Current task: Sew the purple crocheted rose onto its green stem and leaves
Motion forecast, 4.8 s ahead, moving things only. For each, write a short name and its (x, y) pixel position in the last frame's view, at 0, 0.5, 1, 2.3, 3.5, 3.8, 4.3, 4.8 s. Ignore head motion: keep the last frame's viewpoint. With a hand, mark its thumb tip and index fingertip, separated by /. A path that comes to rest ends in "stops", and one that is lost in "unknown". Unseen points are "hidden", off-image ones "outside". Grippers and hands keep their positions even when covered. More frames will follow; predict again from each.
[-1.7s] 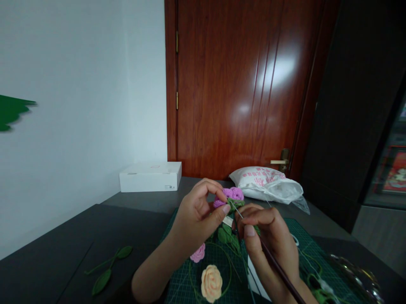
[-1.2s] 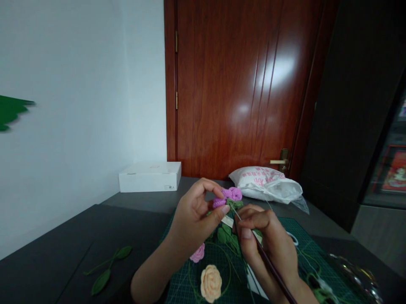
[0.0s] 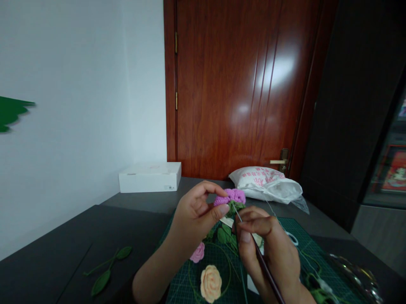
crochet hook with dark wooden handle: (261, 258) (257, 259) (271, 253) (268, 254) (270, 255) (272, 254) (277, 257) (276, 259)
left hand: (230, 207)/(226, 198) (223, 203)/(226, 200) (221, 201)/(221, 198) (226, 204)/(226, 200) (226, 206)/(225, 205) (226, 205)/(225, 206) (227, 206)/(226, 203) (229, 207)/(227, 206)
right hand: (245, 232)/(242, 235) (235, 232)/(229, 231) (243, 227)/(235, 230) (243, 229)/(238, 238) (243, 229)/(239, 239) (245, 227)/(241, 239) (250, 232)/(244, 247) (248, 231)/(243, 243)

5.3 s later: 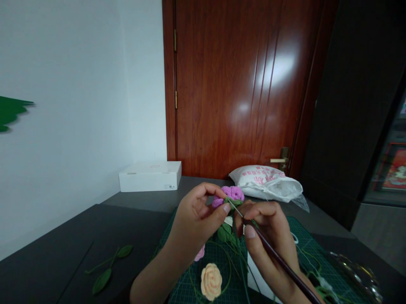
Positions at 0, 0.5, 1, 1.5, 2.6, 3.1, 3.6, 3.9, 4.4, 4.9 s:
purple crocheted rose with green stem: (229, 196) (226, 195) (224, 202) (222, 207) (222, 206) (222, 212) (222, 214) (227, 206) (232, 220) (228, 209)
crochet hook with dark wooden handle: (273, 252) (273, 252) (266, 251) (265, 257) (262, 265) (284, 198) (246, 205) (253, 203) (277, 199) (262, 198)
left hand: (231, 207)/(225, 199) (226, 206)/(222, 194) (229, 217)/(238, 206) (227, 220)/(232, 213) (221, 197)/(219, 202) (223, 197)/(218, 201) (225, 198)/(218, 198) (234, 214)/(228, 199) (235, 223)/(237, 209) (229, 205)/(230, 203)
right hand: (248, 225)/(248, 222) (248, 228)/(244, 233) (241, 226)/(240, 232) (239, 231)/(234, 236) (229, 233)/(223, 234) (267, 193)/(255, 203) (231, 210)/(233, 212) (238, 209)/(239, 211) (258, 200)/(258, 203) unknown

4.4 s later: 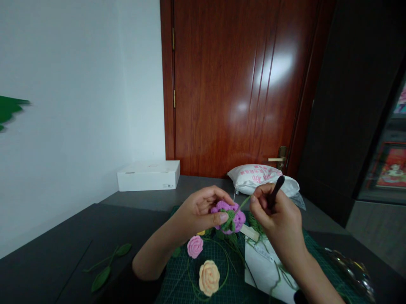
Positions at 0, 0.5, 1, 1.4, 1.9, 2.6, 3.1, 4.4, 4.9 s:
purple crocheted rose with green stem: (228, 217) (225, 207) (227, 207) (227, 205) (229, 202) (228, 207) (223, 206) (221, 190) (229, 198)
crochet hook with dark wooden handle: (272, 197) (258, 196) (245, 194) (247, 196) (250, 197) (245, 246) (246, 209) (253, 195) (250, 201)
left hand: (232, 219)/(234, 206) (226, 203)/(227, 201) (228, 211)/(226, 202) (227, 215)/(228, 201) (227, 212)/(229, 202) (226, 210)/(218, 194) (224, 204)/(214, 196) (221, 201)/(212, 190) (231, 208)/(225, 187)

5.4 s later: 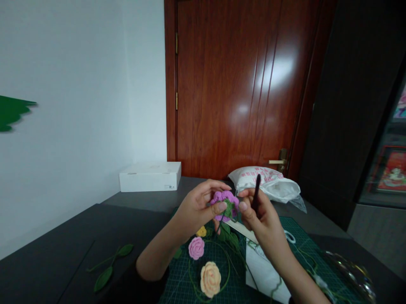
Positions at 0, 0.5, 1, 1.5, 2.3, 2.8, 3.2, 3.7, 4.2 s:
purple crocheted rose with green stem: (225, 205) (224, 204) (231, 224) (225, 206) (219, 194) (219, 195) (220, 196) (226, 200) (223, 198)
crochet hook with dark wooden handle: (256, 197) (256, 203) (258, 203) (296, 211) (270, 249) (271, 249) (271, 249) (266, 250) (267, 247)
left hand: (229, 206)/(230, 191) (225, 203)/(222, 202) (232, 227)/(240, 223) (230, 216)/(231, 200) (226, 205)/(220, 193) (226, 207)/(218, 194) (227, 208)/(218, 194) (231, 212)/(222, 198) (230, 212)/(222, 194)
right hand: (240, 202)/(241, 198) (236, 207)/(237, 213) (238, 207)/(239, 211) (285, 206)/(258, 208) (245, 221)/(241, 224) (244, 223)/(243, 222) (244, 221)/(243, 222) (240, 222)/(239, 227) (246, 227)/(244, 231)

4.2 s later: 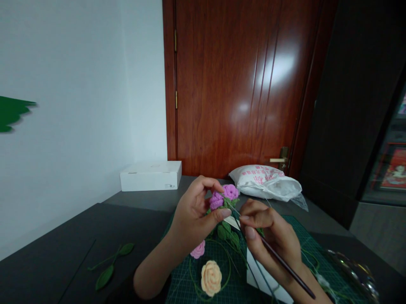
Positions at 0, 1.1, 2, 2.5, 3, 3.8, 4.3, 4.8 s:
purple crocheted rose with green stem: (223, 197) (225, 201) (230, 204) (229, 202) (231, 209) (230, 212) (229, 212) (226, 209)
crochet hook with dark wooden handle: (269, 247) (274, 250) (276, 246) (276, 240) (283, 223) (277, 207) (283, 209) (295, 256)
left hand: (231, 212)/(222, 193) (232, 214)/(228, 200) (240, 221)/(226, 202) (232, 210)/(226, 200) (222, 205)/(232, 205) (225, 213)/(231, 212) (223, 213)/(232, 210) (223, 212)/(230, 207)
right hand: (247, 227)/(245, 231) (249, 229)/(249, 235) (254, 237)/(251, 234) (255, 229)/(251, 224) (270, 211)/(261, 219) (278, 202)/(265, 211) (269, 200)/(263, 212) (250, 236)/(241, 235)

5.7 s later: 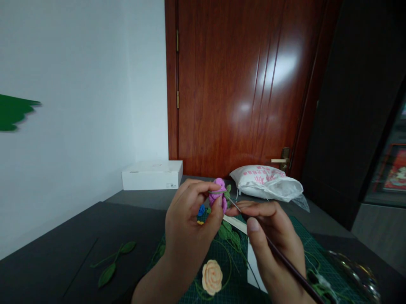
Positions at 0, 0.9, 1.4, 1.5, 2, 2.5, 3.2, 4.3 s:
purple crocheted rose with green stem: (219, 196) (226, 198) (222, 202) (222, 202) (224, 203) (226, 202) (226, 207) (218, 205)
crochet hook with dark wooden handle: (274, 248) (263, 253) (281, 251) (280, 251) (277, 253) (276, 249) (275, 253) (263, 250)
left hand: (216, 198)/(221, 192) (222, 206)/(229, 192) (220, 204)/(223, 192) (220, 204)/(223, 194) (224, 204)/(224, 197) (220, 195)/(220, 195) (222, 197)/(220, 201) (210, 191)/(212, 197)
right hand: (249, 220)/(244, 216) (245, 230)/(241, 227) (251, 219)/(248, 225) (250, 220)/(247, 225) (247, 222)/(246, 226) (249, 229)/(246, 224) (251, 236)/(249, 233) (237, 234)/(234, 230)

